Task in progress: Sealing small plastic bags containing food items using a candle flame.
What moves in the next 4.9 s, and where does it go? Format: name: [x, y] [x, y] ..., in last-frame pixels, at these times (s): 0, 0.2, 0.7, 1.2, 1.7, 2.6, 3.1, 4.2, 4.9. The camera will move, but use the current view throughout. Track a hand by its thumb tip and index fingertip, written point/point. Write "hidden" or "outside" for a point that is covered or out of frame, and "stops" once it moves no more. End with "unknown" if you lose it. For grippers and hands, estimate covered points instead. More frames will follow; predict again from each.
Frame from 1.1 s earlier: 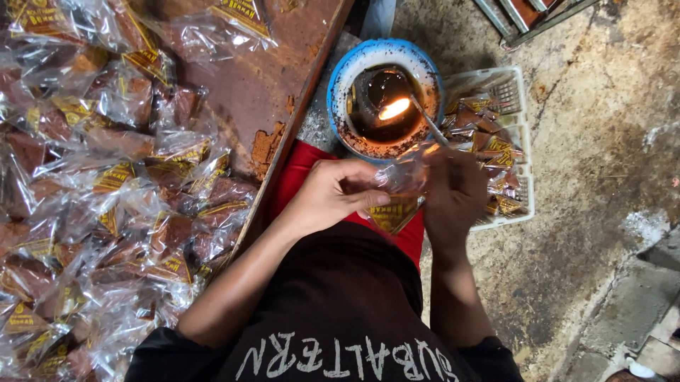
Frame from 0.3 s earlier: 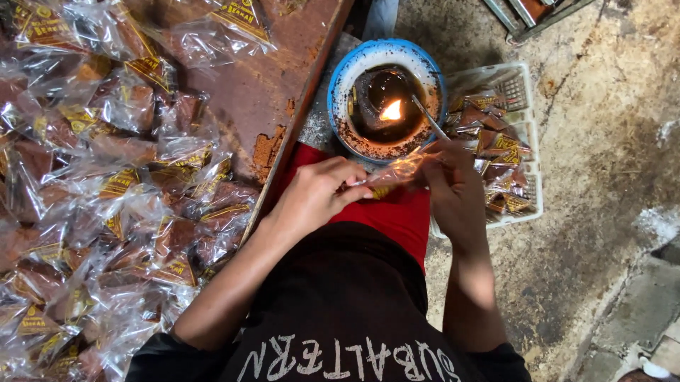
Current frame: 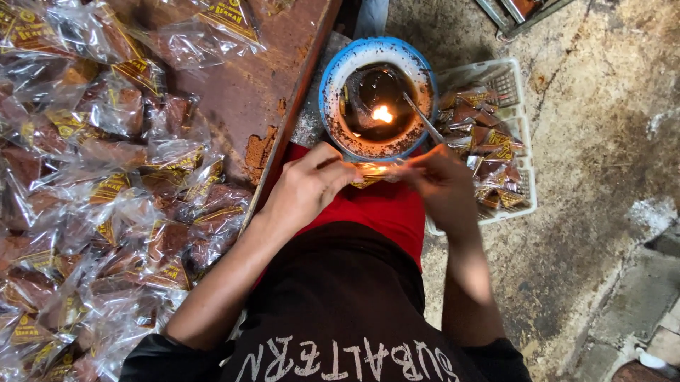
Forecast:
clear snack bag with yellow triangular label: [371, 173] [388, 164] [383, 159] [384, 162] [367, 153] [386, 177] [396, 218] hidden hidden
clear snack bag with yellow triangular label: [229, 18] [229, 18] [229, 18] [229, 18] [229, 18] [229, 18] [229, 18] [372, 163] [364, 198]
left hand: [358, 173]/[355, 178] [363, 162]/[353, 159] [361, 144]/[354, 147] [382, 170]/[376, 150] [375, 150]/[382, 159] [390, 207]/[389, 156] [377, 220]/[402, 175] [349, 162]/[348, 128] [331, 185]/[338, 175]
right hand: [405, 170]/[409, 164] [433, 154]/[439, 161] [414, 156]/[415, 165] [433, 156]/[445, 150] [480, 166]/[487, 162] [396, 181]/[403, 191] [403, 196]/[408, 195] [376, 185]/[380, 186] [377, 201]/[377, 187]

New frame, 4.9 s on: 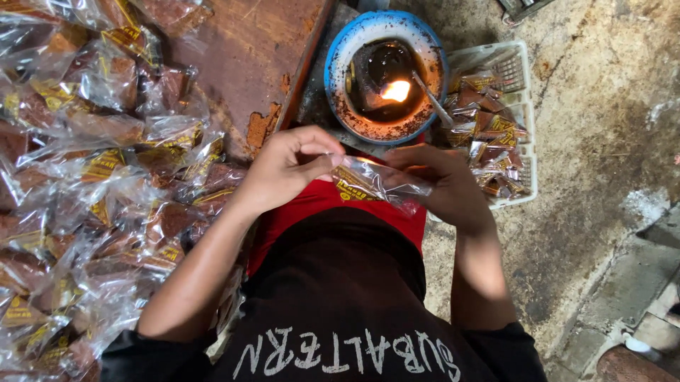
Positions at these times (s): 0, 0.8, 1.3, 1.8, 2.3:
clear snack bag with yellow triangular label: [369, 181] [369, 167] [395, 155] [376, 133] [388, 155]
left hand: [339, 164]/[347, 154] [333, 155]/[343, 149] [389, 176]/[390, 156] [386, 137]/[392, 130] [398, 168]/[400, 153]
right hand: [387, 182]/[388, 167] [409, 152]/[413, 155] [470, 151]/[471, 147] [483, 158]/[492, 155] [406, 153]/[409, 145]

